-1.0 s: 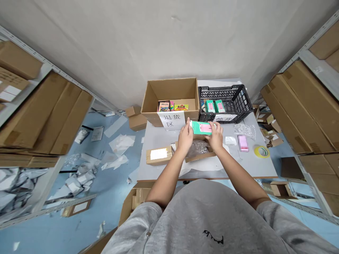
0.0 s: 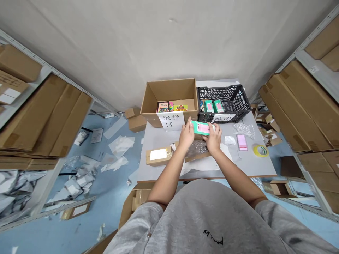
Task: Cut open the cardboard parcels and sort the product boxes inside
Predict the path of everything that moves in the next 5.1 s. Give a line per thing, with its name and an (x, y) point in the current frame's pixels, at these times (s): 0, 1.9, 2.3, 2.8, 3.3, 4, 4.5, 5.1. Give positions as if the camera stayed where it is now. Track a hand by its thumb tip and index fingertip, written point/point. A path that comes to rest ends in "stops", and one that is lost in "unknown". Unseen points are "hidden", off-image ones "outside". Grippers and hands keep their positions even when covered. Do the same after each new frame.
green and pink product box: (201, 128) (218, 103) stops
open cardboard box with bubble wrap: (198, 149) (198, 149) (196, 148) (199, 151) (262, 135) hidden hidden hidden
taped cardboard parcel with white label: (159, 155) (159, 155) (159, 155) (159, 155) (159, 155) (161, 155) (167, 152) (189, 142)
right hand: (202, 133)/(208, 123) (223, 110)/(222, 106) (209, 148)/(210, 142) (209, 153)/(211, 150) unknown

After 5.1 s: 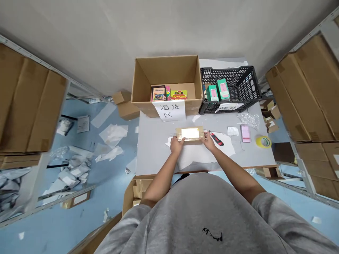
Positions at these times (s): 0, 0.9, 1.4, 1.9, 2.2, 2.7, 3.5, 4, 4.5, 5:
red and black utility knife: (217, 139) (210, 130) (188, 138) (188, 138) (191, 138) (210, 136) (208, 141) (205, 146) (206, 146) (212, 142)
left hand: (183, 137)/(178, 138) (183, 140)/(177, 137) (181, 141)/(178, 137) (181, 141)/(179, 138) (181, 141)/(179, 138) (180, 140)/(178, 138) (198, 136)/(197, 128) (197, 134)/(197, 128) (199, 135)/(199, 129) (199, 135)/(200, 129)
right hand: (199, 137)/(202, 133) (210, 131)/(207, 128) (187, 141)/(182, 138) (189, 139)/(184, 136) (193, 140)/(187, 136) (212, 139)/(205, 135) (200, 139)/(205, 137) (204, 138)/(203, 143) (204, 138)/(203, 141) (208, 135)/(208, 139)

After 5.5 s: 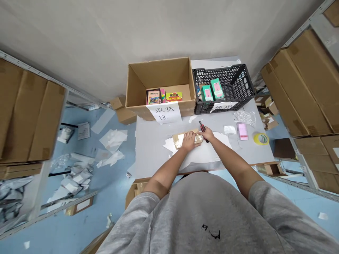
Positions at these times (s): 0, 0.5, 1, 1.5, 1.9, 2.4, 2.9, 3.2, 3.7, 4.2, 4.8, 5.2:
red and black utility knife: (203, 131) (210, 144) (206, 145) (209, 143) (201, 136) (202, 143) (203, 138) (202, 135) stops
left hand: (200, 144)/(197, 136) (201, 143)/(197, 136) (201, 144)/(197, 139) (198, 143)/(195, 132) (190, 136)/(179, 129) (185, 133)/(177, 128) (190, 141)/(190, 132) (190, 139)/(188, 132) (190, 139)/(187, 132) (187, 143)/(188, 135) (188, 143)/(190, 134) (190, 138)/(193, 132)
right hand: (196, 132)/(201, 130) (206, 139)/(205, 134) (204, 142)/(202, 136) (206, 140)/(205, 136) (200, 138)/(199, 136) (197, 144)/(200, 144) (195, 141)/(200, 138) stops

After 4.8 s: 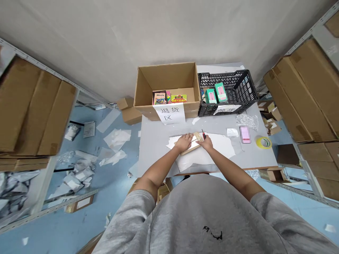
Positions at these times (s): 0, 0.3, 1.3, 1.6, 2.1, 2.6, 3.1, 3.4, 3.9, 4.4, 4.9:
red and black utility knife: (204, 136) (204, 136) (204, 137) (208, 138) (204, 145) (205, 147) (203, 145) (203, 147) (203, 145) (205, 135) (211, 144)
left hand: (191, 143)/(193, 134) (193, 139)/(196, 133) (195, 137)/(196, 132) (198, 138)/(197, 131) (199, 139)/(198, 131) (198, 138)/(197, 131) (199, 138)/(199, 132) (198, 137)/(198, 132) (199, 137)/(198, 132) (202, 149)/(198, 141) (204, 145)/(200, 140)

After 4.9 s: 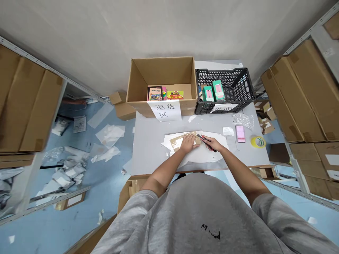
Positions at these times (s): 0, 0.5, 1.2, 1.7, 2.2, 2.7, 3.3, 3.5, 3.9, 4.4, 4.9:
red and black utility knife: (207, 143) (207, 145) (205, 137) (201, 135) (201, 135) (203, 137) (204, 138) (204, 135) (185, 137) (181, 136) (193, 136)
left hand: (200, 144)/(196, 139) (199, 145)/(197, 141) (184, 151)/(183, 140) (183, 147)/(182, 137) (183, 138)/(180, 140) (173, 130)/(176, 135) (180, 137)/(169, 130) (179, 137)/(168, 131) (177, 139)/(172, 135) stops
right hand: (203, 141)/(201, 135) (203, 143)/(200, 139) (203, 145)/(206, 135) (198, 143)/(197, 132) (194, 151)/(196, 136) (192, 133)/(193, 129) (204, 142)/(205, 139) (205, 138)/(205, 135) (184, 138)/(180, 134) (181, 137)/(178, 136) (195, 137)/(190, 135)

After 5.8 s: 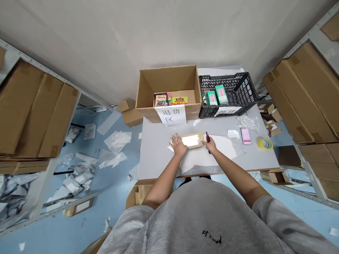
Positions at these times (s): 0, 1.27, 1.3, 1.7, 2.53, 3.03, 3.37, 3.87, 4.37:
red and black utility knife: (208, 140) (201, 146) (202, 147) (207, 136) (209, 139) (211, 141) (209, 146) stops
left hand: (185, 145)/(177, 133) (200, 137)/(199, 131) (200, 137)/(199, 131) (203, 144)/(200, 134) (202, 145)/(199, 138) (203, 140)/(199, 138) (201, 141)/(200, 139) (202, 142)/(200, 141) (201, 142)/(200, 142)

